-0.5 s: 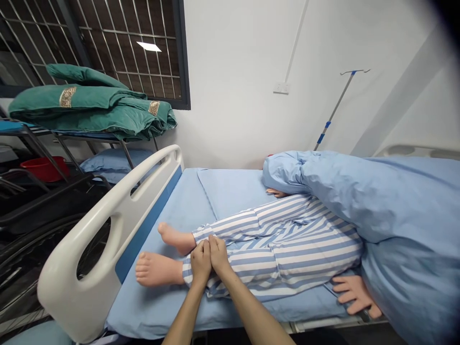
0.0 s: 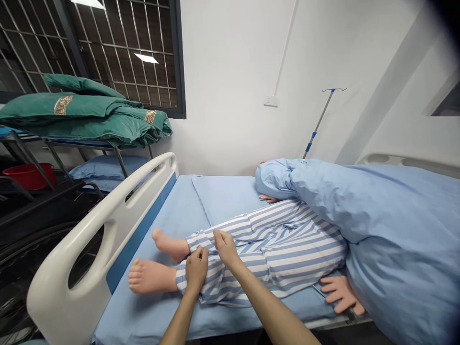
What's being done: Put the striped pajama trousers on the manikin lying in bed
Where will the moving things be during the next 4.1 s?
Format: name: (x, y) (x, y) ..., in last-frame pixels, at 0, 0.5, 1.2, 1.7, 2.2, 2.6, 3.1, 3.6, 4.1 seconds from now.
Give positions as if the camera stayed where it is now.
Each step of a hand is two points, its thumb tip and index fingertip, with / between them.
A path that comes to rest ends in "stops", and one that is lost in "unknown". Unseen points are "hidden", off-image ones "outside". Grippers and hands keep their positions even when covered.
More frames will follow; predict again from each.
left hand: (204, 249)/(204, 260) (208, 250)/(204, 261) (216, 227)/(212, 239) (221, 242)/(221, 253) (223, 243)/(222, 253) (225, 243)/(221, 254) (233, 241)/(229, 251) (243, 217)/(238, 228) (246, 238)/(247, 248)
right hand: (215, 231)/(217, 245) (218, 241)/(218, 254) (223, 238)/(221, 252) (225, 238)/(224, 248) (234, 229)/(234, 244) (242, 220)/(242, 234) (244, 234)/(243, 246) (246, 233)/(244, 246) (249, 233)/(249, 244)

